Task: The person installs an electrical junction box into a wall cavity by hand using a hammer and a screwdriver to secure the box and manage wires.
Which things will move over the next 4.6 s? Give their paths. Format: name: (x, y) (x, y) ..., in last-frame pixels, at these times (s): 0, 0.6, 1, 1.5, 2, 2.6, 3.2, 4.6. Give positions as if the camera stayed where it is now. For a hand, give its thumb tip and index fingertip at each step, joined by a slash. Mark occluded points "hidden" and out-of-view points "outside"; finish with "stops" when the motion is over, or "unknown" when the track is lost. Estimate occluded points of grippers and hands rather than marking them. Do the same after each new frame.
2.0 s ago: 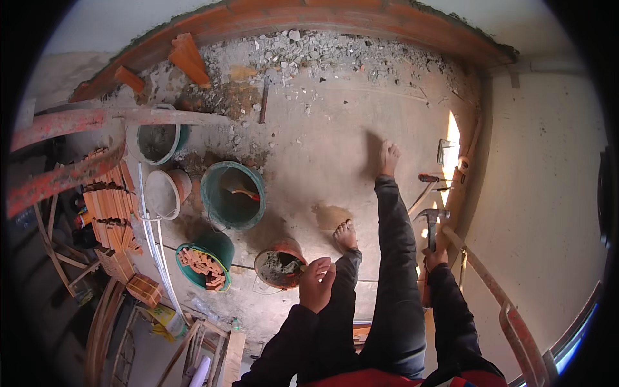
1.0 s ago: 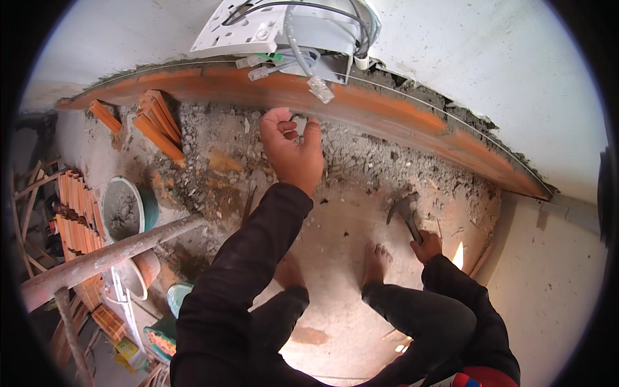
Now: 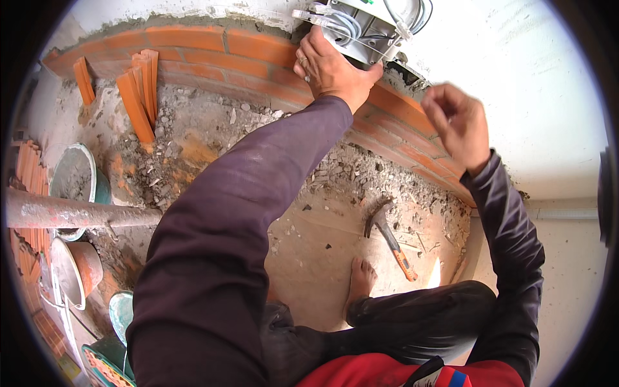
white junction box: (359, 34) (362, 38) (359, 33) (358, 36) (357, 39) (355, 41) (346, 46) (349, 49)
white socket faceplate with cables: outside outside outside (357, 13) hidden hidden hidden hidden
left hand: (374, 65)/(319, 26) (374, 66)/(317, 28) (374, 67)/(314, 28) (368, 66)/(312, 28) (366, 67)/(310, 28) (364, 70)/(305, 26) (356, 65)/(302, 28) (360, 58)/(306, 22)
right hand: (427, 106)/(426, 108) (421, 36)/(430, 12) (425, 6)/outside (425, 4)/(428, 2) (419, 18)/(436, 23) (397, 45)/(400, 33) (386, 45)/(396, 45) (391, 35)/(388, 35)

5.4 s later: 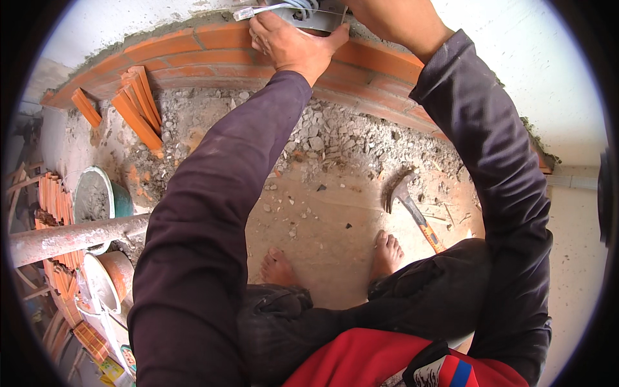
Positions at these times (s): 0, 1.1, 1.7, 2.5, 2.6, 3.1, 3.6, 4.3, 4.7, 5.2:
white junction box: (314, 15) (314, 5) outside outside stops
white socket faceplate with cables: hidden outside outside (397, 25) (405, 39) (397, 82) (393, 91) (365, 90) (366, 91) (433, 107)
left hand: (342, 31)/(267, 9) (343, 33)/(300, 9) (346, 25)/outside (351, 26)/(289, 5) (350, 25)/(282, 2) (349, 25)/outside (348, 26)/outside (347, 26)/outside (347, 26)/(286, 2) (351, 24)/outside
right hand: outside outside outside outside (435, 3)/outside (430, 37)/(426, 29) (427, 49)/(424, 45) (444, 59)/(432, 43) (392, 89)/(393, 78) (430, 22)/(429, 46)

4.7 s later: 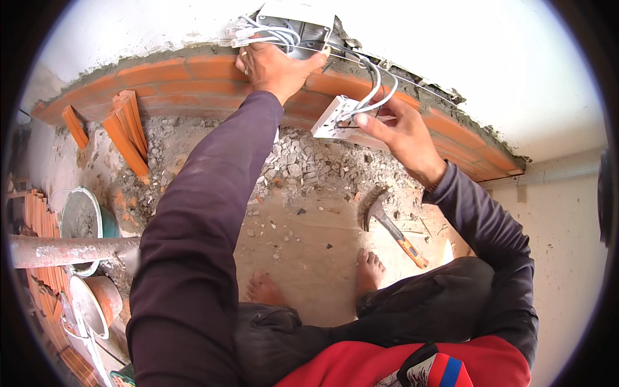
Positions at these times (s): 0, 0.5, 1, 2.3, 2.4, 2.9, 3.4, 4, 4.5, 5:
white socket faceplate with cables: (339, 119) (397, 128) (430, 94) (435, 60) (440, 62) (414, 76) (403, 92) (391, 97) (389, 106) (399, 98)
left hand: (322, 60)/(269, 36) (326, 58)/(264, 31) (345, 77)/(294, 58) (391, 50)/(381, 56) (383, 49)/(381, 51) (388, 77)/(387, 71) (395, 101)/(381, 74) (388, 95)/(379, 75) (383, 99)/(376, 70) (386, 94)/(376, 69)
right hand: (361, 115)/(363, 105) (393, 53)/(393, 74) (384, 43)/(399, 42) (460, 71)/(452, 48) (460, 68)/(454, 48) (440, 78)/(434, 57) (420, 97)/(411, 86) (397, 69)/(400, 37) (396, 81)/(395, 43) (425, 92)/(435, 88)

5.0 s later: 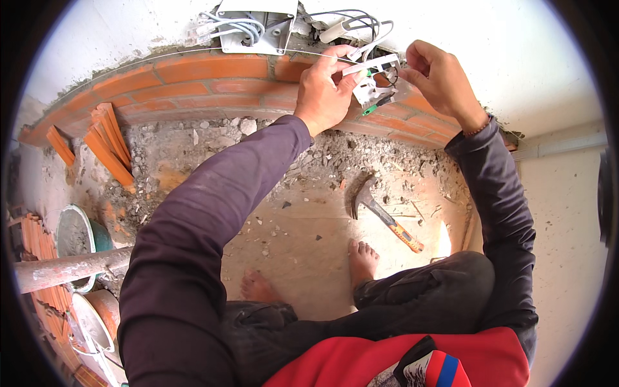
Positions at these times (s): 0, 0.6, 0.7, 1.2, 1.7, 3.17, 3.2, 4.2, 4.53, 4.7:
white socket faceplate with cables: (373, 77) (373, 100) (374, 100) (374, 102) (372, 112) (287, 113) (285, 106) stops
left hand: (360, 75)/(347, 50) (362, 89)/(363, 72) (365, 90)/(365, 77) (364, 92)/(366, 79) (358, 100)/(363, 90) (290, 88)/(273, 62) (281, 85)/(262, 62) (287, 54)/(219, 34) (289, 43)/(217, 37) (292, 43)/(218, 35)
right hand: (401, 69)/(411, 64) (400, 81)/(406, 72) (396, 84)/(402, 74) (405, 40)/(403, 50) (403, 39)/(410, 38) (326, 26)/(332, 17) (323, 26)/(328, 13) (277, 8)/outside (272, 7)/(260, 1) (265, 6)/(258, 2)

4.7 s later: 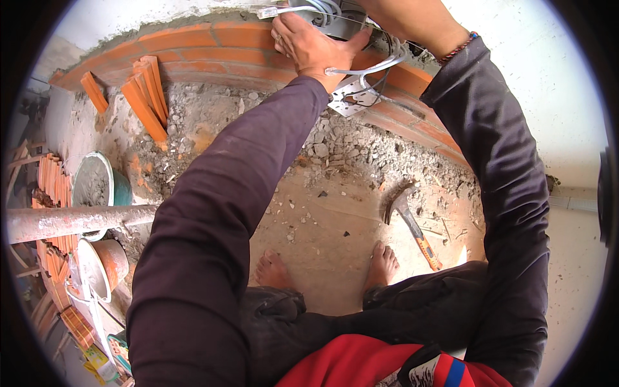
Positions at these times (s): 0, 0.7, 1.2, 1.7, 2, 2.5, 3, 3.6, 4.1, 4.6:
left hand: (368, 33)/(291, 7) (361, 41)/(296, 10) (361, 38)/(297, 3) (346, 52)/outside (346, 53)/(289, 5) (346, 55)/(291, 5) (344, 56)/(289, 6) (339, 58)/(287, 9) (347, 61)/(290, 9) (372, 48)/(293, 13)

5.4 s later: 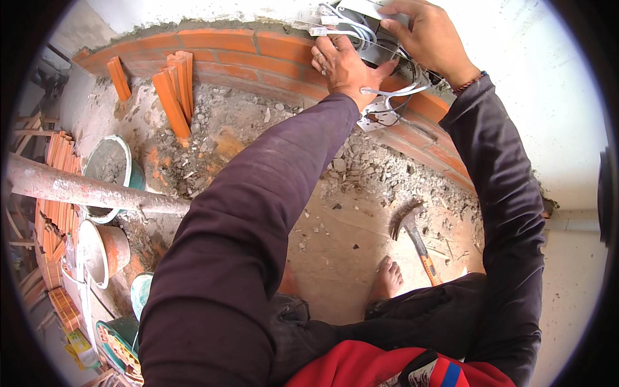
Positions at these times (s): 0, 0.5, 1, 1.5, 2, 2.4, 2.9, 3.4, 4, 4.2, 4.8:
claw hammer with orange handle: (419, 244) (419, 244) (419, 244) (419, 244) (419, 244) (419, 244) (419, 244) (418, 244) (459, 228) (536, 213) (455, 235)
steel chisel: hidden hidden hidden hidden hidden hidden (253, 209) (249, 202) (259, 123) (412, 67) (424, 49)
left hand: (392, 65)/(339, 36) (388, 65)/(335, 29) (397, 66)/(328, 26) (393, 64)/(326, 28) (390, 67)/(335, 33) (390, 66)/(332, 41) (339, 92)/(312, 51) (250, 215)/(240, 210) (246, 132)/(262, 160) (369, 53)/(379, 90) (392, 42)/(401, 68)
right hand: (387, 22)/(386, 10) (348, 25)/(345, 5) (372, 28)/(365, 13) (404, 23)/(392, 11) (411, 40)/(412, 23) (397, 50)/(401, 25) (447, 51)/(447, 41) (415, 254)/(423, 241) (455, 237)/(455, 236) (510, 217)/(507, 205) (435, 258)/(463, 219)

